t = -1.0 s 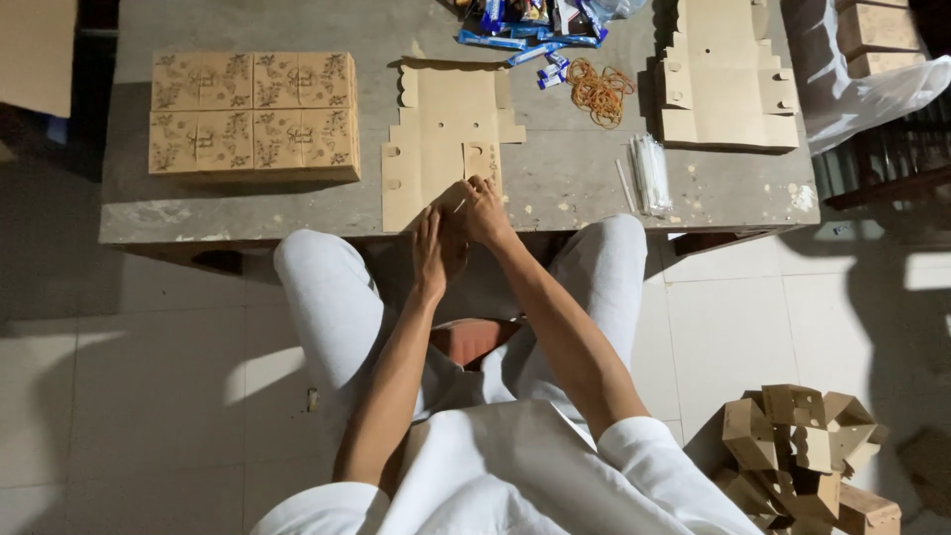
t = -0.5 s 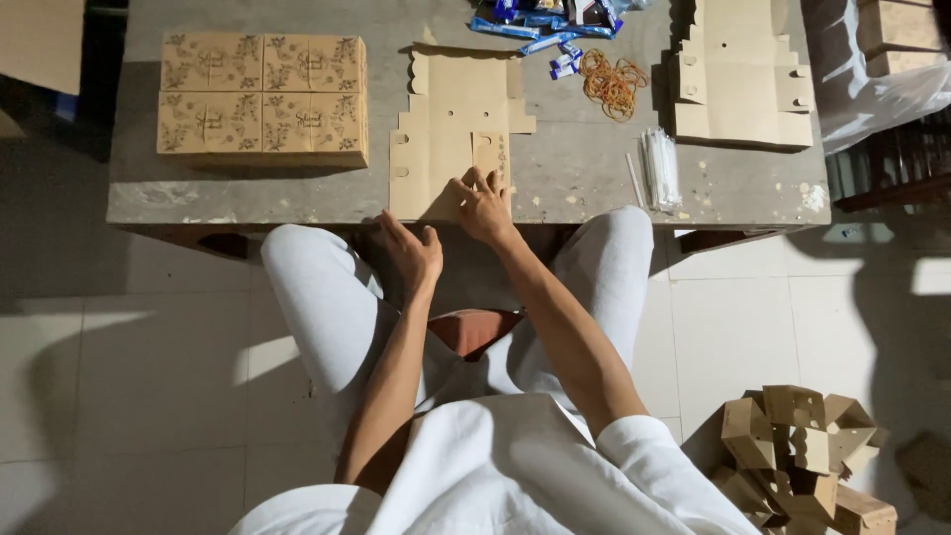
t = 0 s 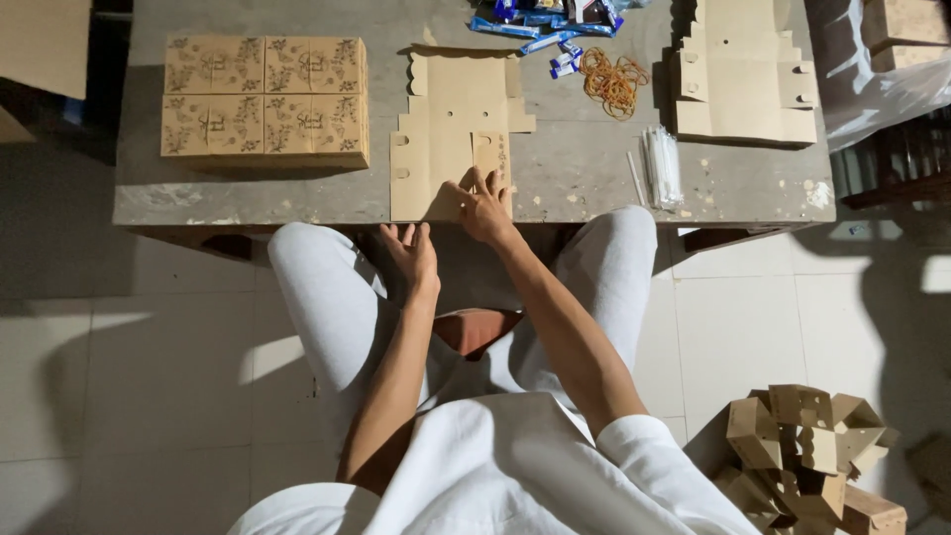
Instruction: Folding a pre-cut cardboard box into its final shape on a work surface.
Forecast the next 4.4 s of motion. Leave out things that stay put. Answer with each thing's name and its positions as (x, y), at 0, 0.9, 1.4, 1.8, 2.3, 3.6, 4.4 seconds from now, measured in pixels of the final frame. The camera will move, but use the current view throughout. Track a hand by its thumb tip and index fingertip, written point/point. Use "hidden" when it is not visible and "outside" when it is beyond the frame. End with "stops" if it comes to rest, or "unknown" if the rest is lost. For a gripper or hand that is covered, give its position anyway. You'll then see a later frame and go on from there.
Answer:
left hand: (429, 226)/(381, 229) (423, 231)/(392, 231) (451, 237)/(435, 208) (443, 244)/(445, 242) (447, 246)/(444, 217) (444, 217)/(444, 190) (435, 220)/(434, 207)
right hand: (462, 213)/(448, 187) (461, 220)/(446, 191) (457, 222)/(451, 192) (461, 217)/(462, 190) (457, 220)/(448, 189) (458, 223)/(450, 188) (440, 195)/(442, 170)

